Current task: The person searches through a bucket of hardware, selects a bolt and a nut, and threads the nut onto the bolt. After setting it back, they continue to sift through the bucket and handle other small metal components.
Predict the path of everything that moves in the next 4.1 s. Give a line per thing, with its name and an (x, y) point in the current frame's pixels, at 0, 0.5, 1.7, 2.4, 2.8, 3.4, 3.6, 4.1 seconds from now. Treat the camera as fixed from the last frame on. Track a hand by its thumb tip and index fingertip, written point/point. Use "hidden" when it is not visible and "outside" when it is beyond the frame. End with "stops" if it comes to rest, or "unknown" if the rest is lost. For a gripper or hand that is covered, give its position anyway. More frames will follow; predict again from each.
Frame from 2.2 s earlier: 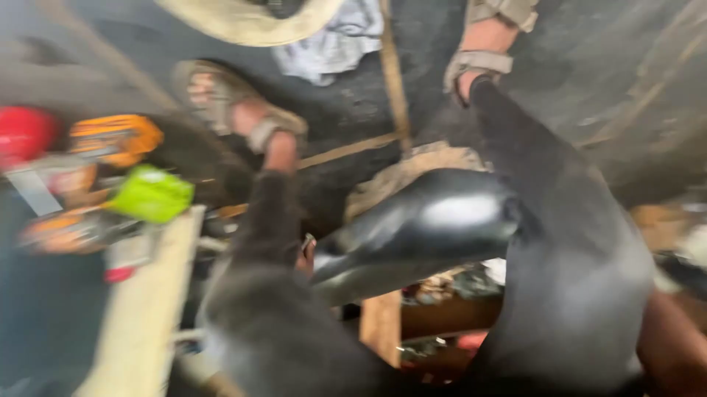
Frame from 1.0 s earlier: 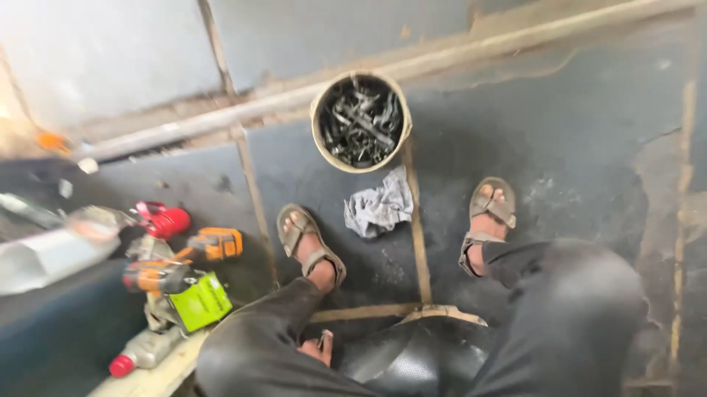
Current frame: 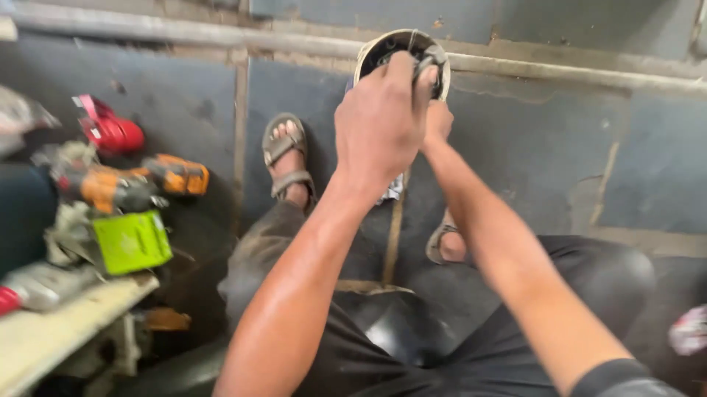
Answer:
small white bucket of hardware: (404, 64) (409, 79) (405, 64) stops
threaded steel bolt: hidden hidden hidden (417, 86) (416, 78) (418, 77) (417, 72) (428, 89)
steel hex nut: hidden hidden hidden (429, 86) (435, 81) (432, 74) (429, 69) (439, 85)
left hand: (436, 77)/(411, 87) (439, 49)/(419, 57) (418, 77)/(405, 90) (413, 74)/(411, 83) (418, 84)/(421, 70) (403, 92)/(404, 80) (399, 97)/(404, 78) (405, 93)/(408, 93)
right hand: (397, 118)/(401, 136) (425, 110)/(418, 125) (440, 73)/(431, 109) (431, 91)/(424, 73) (434, 92)/(431, 67) (434, 87)/(431, 63) (431, 79)/(430, 63) (438, 71)/(445, 99)

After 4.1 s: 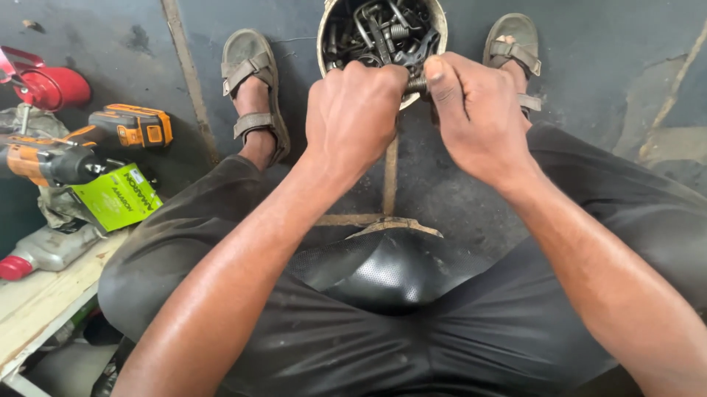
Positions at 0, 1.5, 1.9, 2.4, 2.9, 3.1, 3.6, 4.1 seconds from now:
threaded steel bolt: (413, 84) (394, 63) (393, 64) (394, 68) (391, 68) (392, 68) (391, 67) (395, 82)
steel hex nut: (428, 82) (451, 45) (430, 48) (418, 62) (414, 64) (414, 65) (413, 64) (413, 82)
left hand: (383, 91)/(387, 91) (388, 74)/(375, 78) (387, 74)/(376, 76) (382, 82)/(375, 78) (385, 81)/(375, 78) (384, 82)/(377, 79) (379, 83)/(374, 79) (382, 91)/(382, 86)
right hand: (423, 65)/(437, 99) (441, 70)/(442, 29) (433, 66)/(427, 29) (422, 82)/(421, 44) (416, 82)/(419, 44) (417, 83)/(418, 48) (413, 83)/(423, 47) (417, 71)/(432, 91)

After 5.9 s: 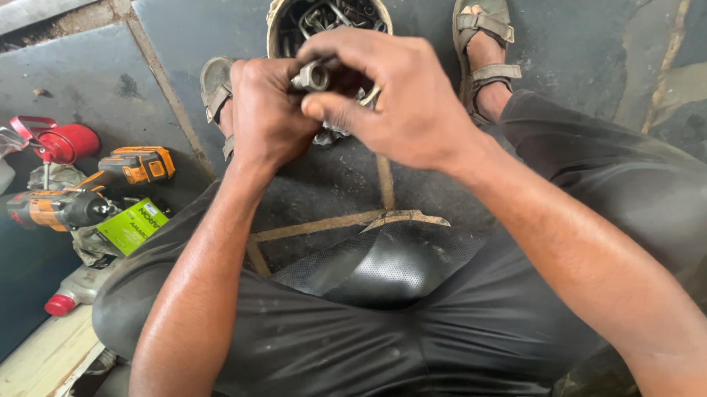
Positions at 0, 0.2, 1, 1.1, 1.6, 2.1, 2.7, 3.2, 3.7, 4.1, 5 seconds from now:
threaded steel bolt: (300, 81) (303, 79) (326, 55) (325, 51) (325, 47) (322, 46) (332, 48) (343, 56) (346, 59) (353, 58) (344, 52)
steel hex nut: (316, 76) (319, 74) (343, 44) (345, 42) (351, 39) (351, 40) (361, 39) (371, 47) (376, 47) (373, 46) (367, 43)
left hand: (324, 87)/(321, 87) (320, 87)/(317, 90) (333, 84)/(319, 56) (325, 74)/(317, 51) (321, 57)/(318, 29) (320, 54)/(313, 30) (325, 55)/(316, 34) (333, 60)/(327, 40) (337, 64)/(330, 44) (346, 68)/(338, 46) (335, 59)/(327, 40)
right hand: (311, 106)/(309, 61) (319, 103)/(323, 69) (344, 68)/(328, 30) (348, 64)/(338, 24) (359, 56)/(346, 18) (357, 56)/(348, 18) (370, 31)/(364, 46) (377, 29)/(361, 55) (388, 23)/(380, 65) (385, 36)/(367, 61) (378, 61)/(370, 42)

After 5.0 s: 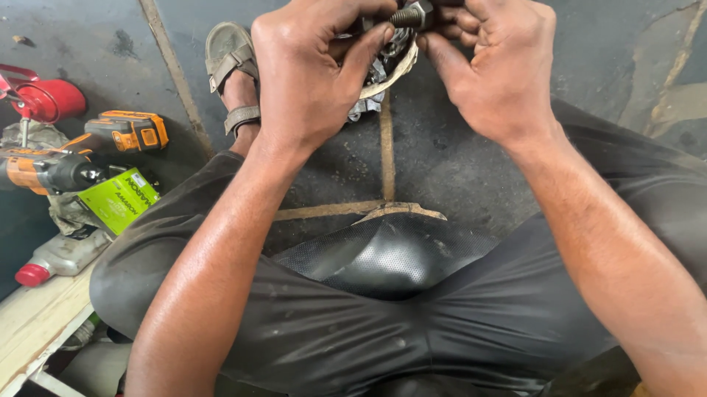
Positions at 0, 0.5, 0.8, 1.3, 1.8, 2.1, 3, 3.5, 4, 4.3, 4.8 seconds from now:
threaded steel bolt: (402, 18) (389, 19) (390, 26) (390, 24) (390, 26) (389, 27) (409, 27) (416, 34) (411, 28) (429, 35) (390, 59)
steel hex nut: (422, 13) (420, 15) (417, 22) (413, 21) (419, 20) (423, 18) (437, 24) (444, 28) (440, 25) (448, 31) (412, 57)
left hand: (390, 25)/(388, 2) (378, 26)/(378, 6) (379, 35)/(381, 15) (376, 30)/(382, 15) (385, 34)/(383, 11) (387, 36)/(388, 9) (401, 40)/(392, 28) (405, 44)/(410, 17) (405, 35)/(398, 25) (405, 41)/(405, 29) (372, 12)/(371, 44)
right hand: (429, 35)/(428, 12) (424, 32)/(423, 6) (420, 35)/(418, 4) (421, 39)/(411, 9) (423, 38)/(427, 26) (428, 42)/(431, 31) (446, 19)/(438, 45) (480, 7)/(439, 40) (456, 12)/(432, 39) (458, 6)/(434, 48) (412, 63)/(414, 61)

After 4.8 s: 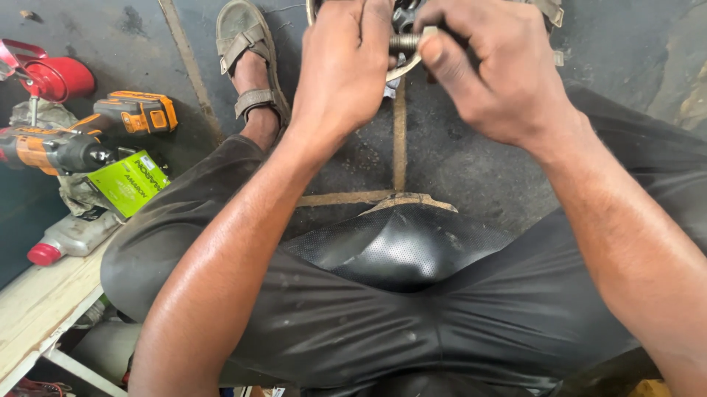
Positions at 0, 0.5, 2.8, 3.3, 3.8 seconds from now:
left hand: outside/(384, 27) outside/(372, 3) unknown
right hand: (429, 45)/(430, 45) (407, 28)/(417, 54) (351, 48)/(368, 38) (349, 39)/(366, 30) (354, 55)/(376, 45)

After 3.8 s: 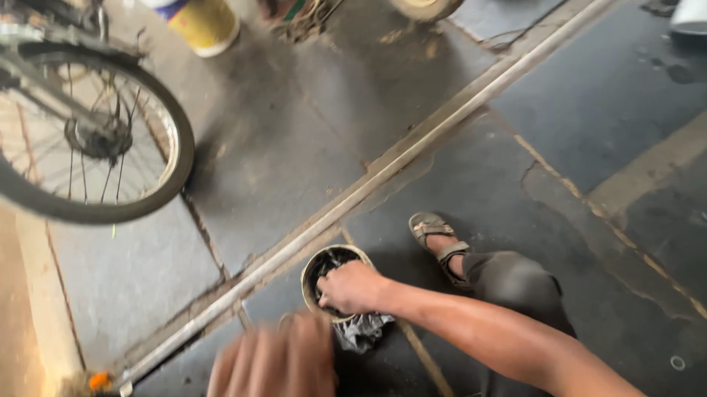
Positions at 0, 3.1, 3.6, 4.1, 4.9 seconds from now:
right hand: (321, 305)/(334, 292) (332, 291)/(344, 282) (347, 285)/(334, 270) (334, 277)/(317, 263) (328, 276)/(315, 263)

